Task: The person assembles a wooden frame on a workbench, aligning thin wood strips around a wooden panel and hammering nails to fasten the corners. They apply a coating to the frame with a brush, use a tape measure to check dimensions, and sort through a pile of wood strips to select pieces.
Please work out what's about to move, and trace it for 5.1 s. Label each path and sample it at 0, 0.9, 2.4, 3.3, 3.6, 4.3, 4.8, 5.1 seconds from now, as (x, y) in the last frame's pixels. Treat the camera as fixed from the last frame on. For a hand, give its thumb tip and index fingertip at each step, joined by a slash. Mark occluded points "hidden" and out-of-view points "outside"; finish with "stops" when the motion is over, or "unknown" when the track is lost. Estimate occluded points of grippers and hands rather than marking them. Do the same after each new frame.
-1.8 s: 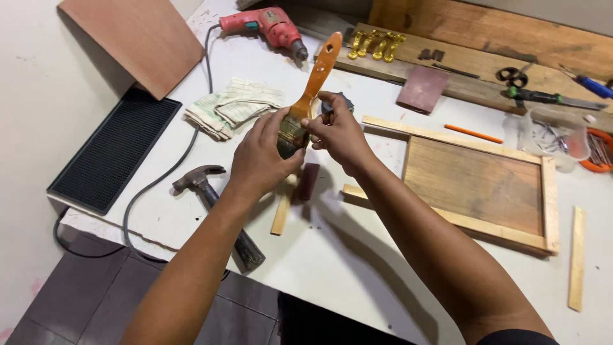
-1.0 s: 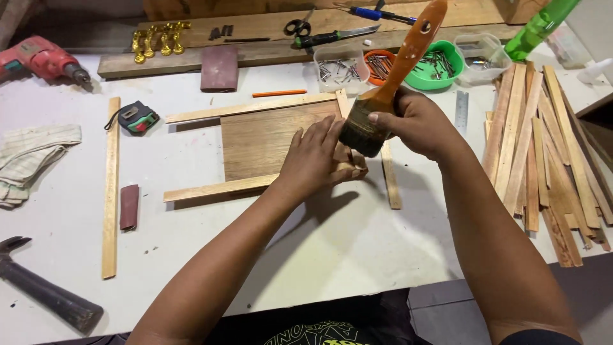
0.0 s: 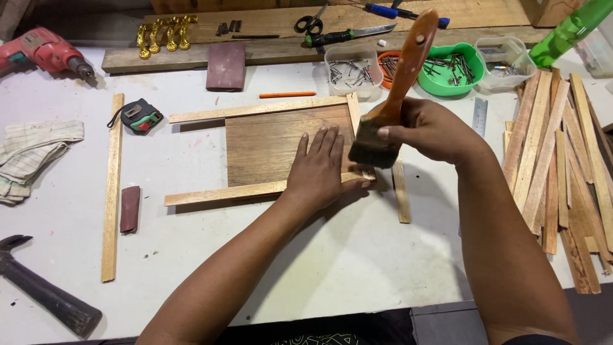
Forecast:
paintbrush with orange handle: (391, 107) (390, 92) (353, 68) (322, 153) (301, 155) (274, 162) (335, 156) (413, 109)
left hand: (369, 185)/(337, 131) (371, 184)/(367, 143) (377, 187)/(369, 140) (318, 202)/(298, 130) (291, 188)/(289, 176) (265, 193)/(267, 187) (263, 185)/(265, 190) (288, 182)/(277, 172)
right hand: (381, 132)/(371, 119) (377, 111)/(382, 90) (341, 87)/(349, 64) (329, 167)/(335, 144) (299, 168)/(302, 137) (279, 182)/(281, 157) (326, 174)/(331, 144) (390, 116)/(399, 84)

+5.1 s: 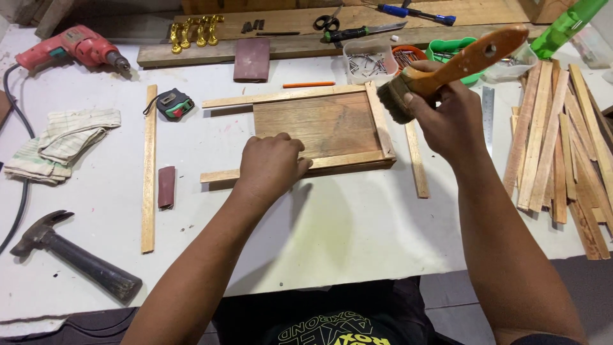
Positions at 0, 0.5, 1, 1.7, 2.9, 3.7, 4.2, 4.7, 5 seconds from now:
paintbrush with orange handle: (431, 81) (398, 93) (395, 75) (408, 75) (111, 146) (101, 140) stops
left hand: (307, 165)/(296, 156) (390, 166)/(378, 156) (387, 164)/(378, 155) (377, 152)/(359, 142) (88, 173)/(85, 163) (240, 140)/(237, 120) (344, 138)/(343, 124) (340, 133)/(330, 118) (348, 171)/(347, 129)
right hand: (406, 96)/(414, 66) (385, 110)/(381, 95) (385, 92)/(384, 74) (393, 98)/(387, 82) (106, 158)/(113, 137) (245, 134)/(245, 116) (362, 124)/(369, 108) (366, 123)/(373, 101) (367, 126)/(374, 104)

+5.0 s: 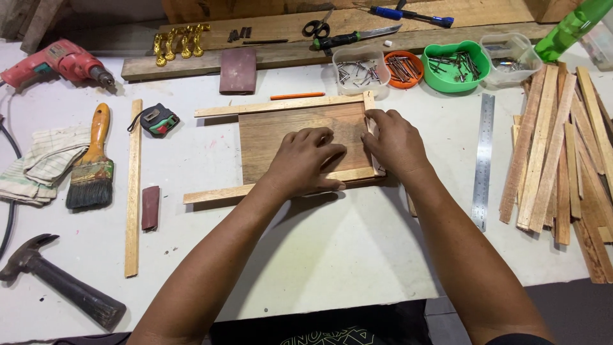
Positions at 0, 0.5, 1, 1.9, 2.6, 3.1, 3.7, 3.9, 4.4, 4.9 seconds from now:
three-sided wooden frame: (289, 103) (288, 106) (308, 102) (325, 105) (314, 109) (317, 111) (301, 122) (285, 124) (277, 120) (254, 122)
left hand: (344, 188)/(342, 144) (349, 185)/(348, 173) (377, 183)/(376, 169) (328, 151)/(325, 131) (235, 129)/(230, 117) (235, 132)/(231, 124) (216, 135)/(212, 127) (200, 137)/(197, 131) (197, 136)/(194, 130) (199, 187)/(202, 177)
right hand: (364, 137)/(371, 114) (368, 137)/(371, 114) (389, 136)/(394, 115) (347, 132)/(352, 110) (251, 120)/(254, 113) (253, 124)/(256, 115) (234, 130)/(236, 123) (216, 132)/(219, 124) (214, 129)/(217, 122) (209, 183)/(208, 174)

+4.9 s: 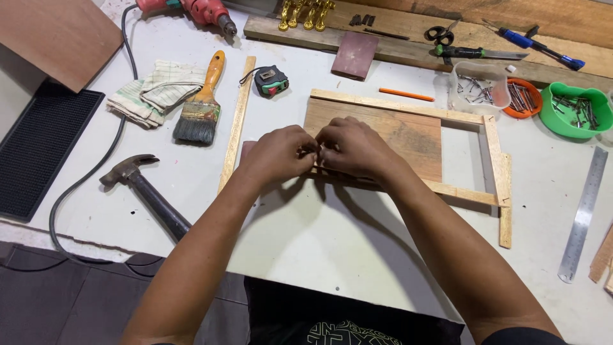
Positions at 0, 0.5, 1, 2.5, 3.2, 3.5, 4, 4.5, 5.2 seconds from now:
three-sided wooden frame: (404, 107) (410, 117) (420, 119) (504, 113) (504, 113) (504, 113) (396, 105) (400, 108) (405, 109)
short thin wood strip: (506, 199) (506, 199) (506, 199) (555, 188) (430, 156) (347, 144) (304, 140) (310, 141) (319, 150)
left hand: (314, 154)/(315, 145) (307, 173)/(306, 162) (319, 173)/(316, 153) (552, 152)/(559, 132) (424, 106)/(427, 90) (346, 99)/(351, 84) (307, 106)/(307, 95) (313, 107)/(312, 98) (318, 119)/(318, 105)
right hand: (322, 153)/(320, 144) (314, 173)/(317, 163) (328, 171)/(330, 154) (542, 171)/(564, 155) (419, 130)/(438, 116) (345, 118)/(357, 105) (323, 111)/(325, 97) (324, 105)/(326, 96) (326, 112)/(329, 104)

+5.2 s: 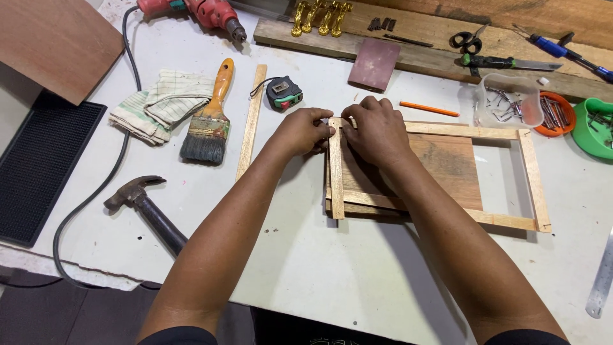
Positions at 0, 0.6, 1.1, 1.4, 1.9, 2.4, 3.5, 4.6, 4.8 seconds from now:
three-sided wooden frame: (433, 128) (451, 147) (453, 146) (455, 146) (455, 147) (443, 149) stops
short thin wood strip: (336, 169) (342, 172) (343, 172) (345, 174) (342, 174) (344, 179) stops
black and green tape measure: (284, 93) (284, 93) (284, 93) (284, 93) (284, 93) (287, 94) (347, 91) (421, 126) (426, 129)
left hand: (334, 132)/(333, 116) (342, 134)/(342, 120) (344, 133)/(343, 121) (344, 135)/(342, 124) (344, 132)/(342, 118) (298, 104)/(293, 85) (326, 111)/(322, 43) (340, 118)/(339, 117) (340, 120)/(339, 118)
right hand: (343, 126)/(346, 116) (354, 134)/(355, 123) (353, 134)/(355, 124) (354, 136)/(356, 124) (353, 134)/(357, 121) (307, 112)/(304, 91) (347, 103)/(349, 66) (420, 145)/(412, 115) (425, 146)/(420, 120)

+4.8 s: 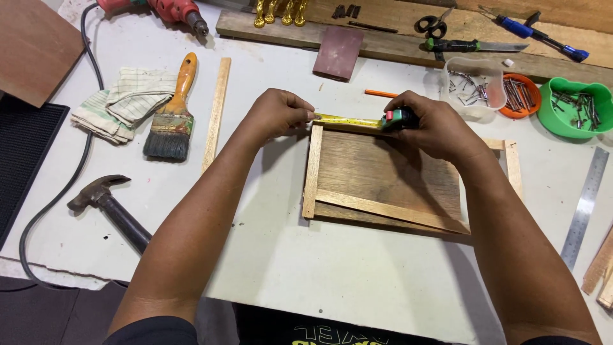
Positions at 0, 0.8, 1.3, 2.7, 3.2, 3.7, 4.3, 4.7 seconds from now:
black and green tape measure: (400, 119) (357, 156) (373, 186) (327, 117) (320, 105) (314, 119) (289, 94) (284, 80)
left hand: (312, 114)/(312, 112) (325, 159)/(325, 156) (309, 180)/(308, 176) (302, 190)/(298, 195) (305, 197)/(300, 200) (299, 172)/(297, 176) (275, 103)/(274, 80) (271, 71)/(274, 60)
right hand: (397, 136)/(391, 110) (356, 177)/(348, 148) (367, 208)/(365, 182) (328, 123)/(316, 112) (324, 108)/(310, 104) (316, 131)/(300, 115) (286, 95)/(285, 72) (280, 80)/(292, 65)

